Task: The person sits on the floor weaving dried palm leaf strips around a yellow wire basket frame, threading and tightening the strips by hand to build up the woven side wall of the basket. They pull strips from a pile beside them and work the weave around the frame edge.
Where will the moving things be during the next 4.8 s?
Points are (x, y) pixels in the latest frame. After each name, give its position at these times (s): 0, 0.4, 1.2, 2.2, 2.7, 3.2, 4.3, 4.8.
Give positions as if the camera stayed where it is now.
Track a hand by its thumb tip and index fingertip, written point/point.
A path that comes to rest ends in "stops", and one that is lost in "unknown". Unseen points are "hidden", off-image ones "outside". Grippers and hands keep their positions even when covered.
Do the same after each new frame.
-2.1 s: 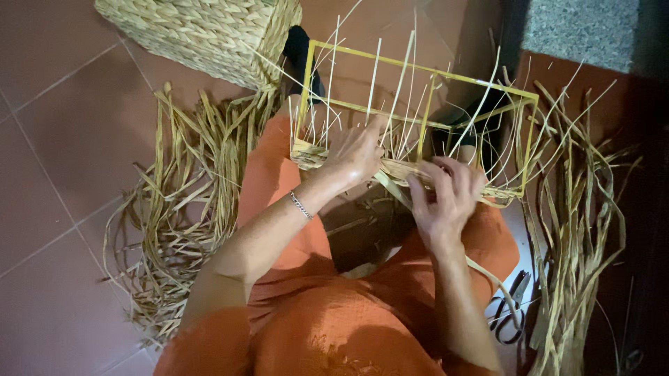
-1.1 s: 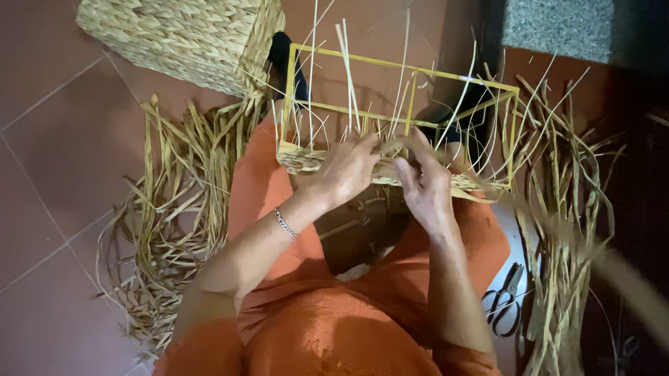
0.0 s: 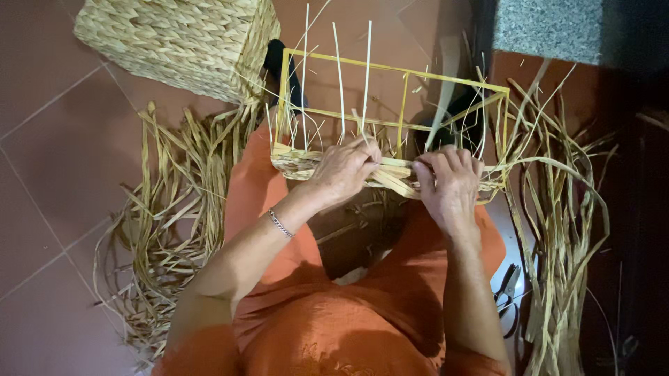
long dried palm leaf strip: hidden hidden (456, 205) (480, 88) (489, 90) (472, 92) (457, 124) (469, 121)
left hand: (378, 164)/(370, 161) (376, 152)/(373, 140) (368, 189)/(390, 170) (387, 146)/(379, 135) (386, 146)/(382, 142) (383, 156)/(392, 141) (372, 175)/(381, 176) (421, 127)/(436, 100)
right hand: (415, 164)/(423, 161) (411, 182)/(420, 182) (436, 207)/(453, 201) (417, 123)/(424, 102) (410, 133)/(408, 122) (395, 134)/(390, 121) (419, 177)/(420, 170) (413, 158)/(418, 159)

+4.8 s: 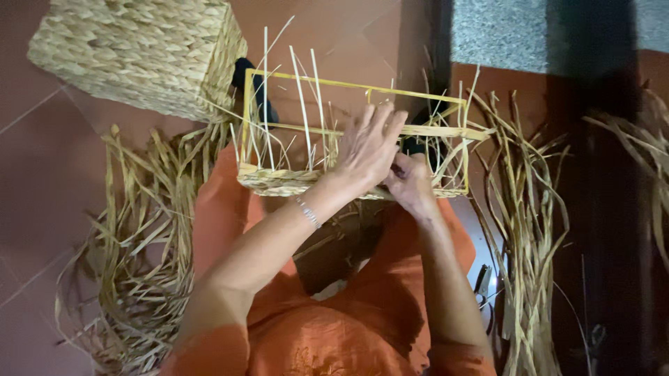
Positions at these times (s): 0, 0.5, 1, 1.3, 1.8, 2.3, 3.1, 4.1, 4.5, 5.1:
long dried palm leaf strip: (429, 131) (372, 69) (340, 71) (349, 130) (381, 149) (384, 184) (512, 200) (559, 250) (472, 268) (462, 208)
left hand: (384, 139)/(396, 113) (350, 73)/(349, 75) (344, 102)/(334, 93) (367, 181)/(364, 165) (349, 180)/(358, 173) (348, 183)/(358, 176) (337, 181)/(342, 167) (342, 164)/(344, 164) (351, 163)/(340, 166) (351, 169)/(350, 138)
right hand: (381, 167)/(386, 168) (380, 162)/(384, 157) (400, 160)/(391, 147) (414, 166)/(411, 147) (416, 194)/(409, 200) (421, 236)/(401, 257) (551, 244)/(531, 246) (534, 237)/(524, 227) (388, 212)/(395, 201) (414, 186)/(421, 193)

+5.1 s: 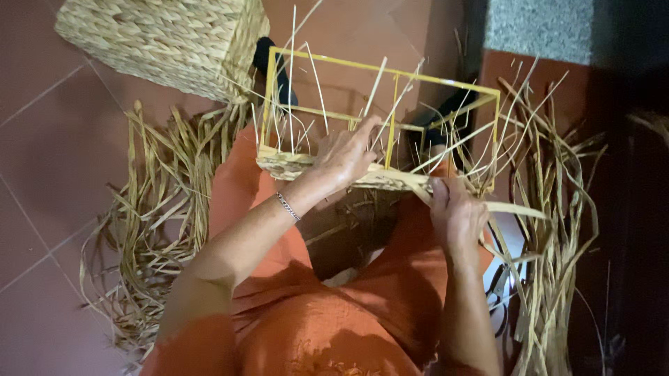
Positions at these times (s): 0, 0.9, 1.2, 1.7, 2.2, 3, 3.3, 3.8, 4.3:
yellow wire basket frame with partly woven wall: (378, 125) (372, 132) (374, 131) (373, 130) (374, 132) (370, 132) (367, 129) (368, 126) (351, 128)
left hand: (370, 158)/(371, 125) (404, 158)/(400, 148) (399, 178)/(405, 174) (407, 200)/(399, 183) (403, 184)/(399, 182) (393, 164)/(394, 122) (307, 163)/(293, 141) (233, 151)/(237, 151) (214, 138)/(221, 128)
right hand: (436, 179)/(442, 187) (420, 199)/(423, 168) (441, 197)/(452, 173) (448, 172)/(459, 181) (415, 176)/(435, 170) (473, 204)/(487, 205) (469, 190)/(479, 194) (472, 193)/(482, 203) (451, 206)/(463, 213)

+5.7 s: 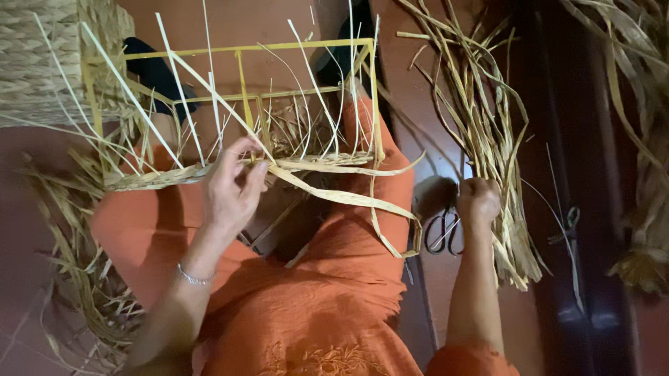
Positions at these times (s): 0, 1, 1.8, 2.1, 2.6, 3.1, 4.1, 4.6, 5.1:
loose dried palm leaf strip: (479, 167) (564, 173) (420, 193) (412, 181) (402, 176) (411, 176) hidden hidden hidden
left hand: (263, 164)/(255, 144) (384, 223)/(395, 214) (283, 178)/(280, 167) (284, 159)/(279, 155) (279, 173)/(274, 173) (284, 146)/(272, 121) (296, 150)/(296, 155) (299, 150)/(293, 150) (281, 136)/(269, 124)
right hand: (465, 170)/(469, 172) (592, 173)/(575, 176) (335, 183)/(335, 177) (316, 160)/(323, 157) (290, 157)/(298, 156) (301, 175)/(305, 162) (368, 149)/(371, 149) (395, 58)/(395, 43) (309, 115)/(315, 99)

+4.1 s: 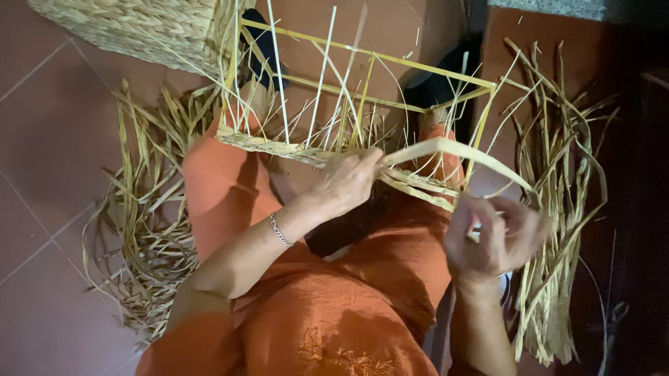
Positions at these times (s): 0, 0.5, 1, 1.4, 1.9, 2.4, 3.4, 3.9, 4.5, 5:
left hand: (376, 164)/(374, 168) (383, 165)/(377, 163) (374, 148)/(367, 134) (377, 143)/(366, 127) (383, 173)/(386, 166) (385, 170)/(376, 169) (390, 154)/(382, 154) (384, 156)/(384, 131) (369, 157)/(385, 145) (409, 168)/(404, 173)
right hand: (461, 190)/(465, 191) (541, 121)/(545, 107) (409, 138)/(416, 125) (415, 176)/(406, 179) (383, 176)/(383, 158) (399, 167)/(414, 171) (461, 222)/(475, 228) (537, 272)/(567, 272) (420, 246)/(436, 221) (432, 230)/(436, 217)

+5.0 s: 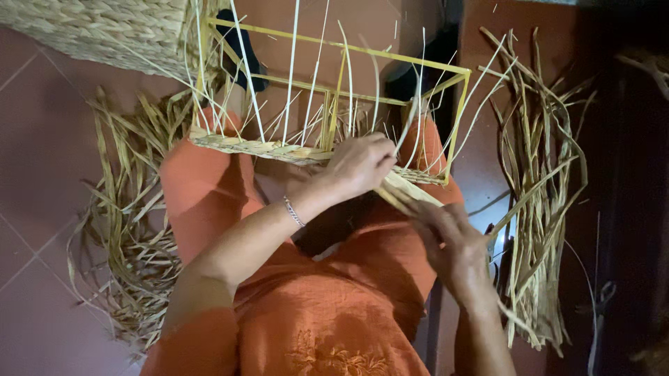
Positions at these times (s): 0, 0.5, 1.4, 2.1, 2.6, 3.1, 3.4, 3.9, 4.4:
left hand: (391, 159)/(386, 164) (375, 191)/(398, 166) (376, 183)/(376, 179) (385, 149)/(379, 147) (377, 147)/(374, 148) (378, 152)/(379, 130) (389, 147)/(388, 110) (379, 163)/(391, 160) (401, 173)/(399, 166)
right hand: (415, 219)/(418, 206) (438, 180)/(426, 175) (399, 172)/(421, 166) (401, 181)/(410, 180) (484, 216)/(486, 218) (592, 252)/(617, 255) (451, 238)/(451, 235) (418, 207)/(408, 204) (425, 169)/(427, 153)

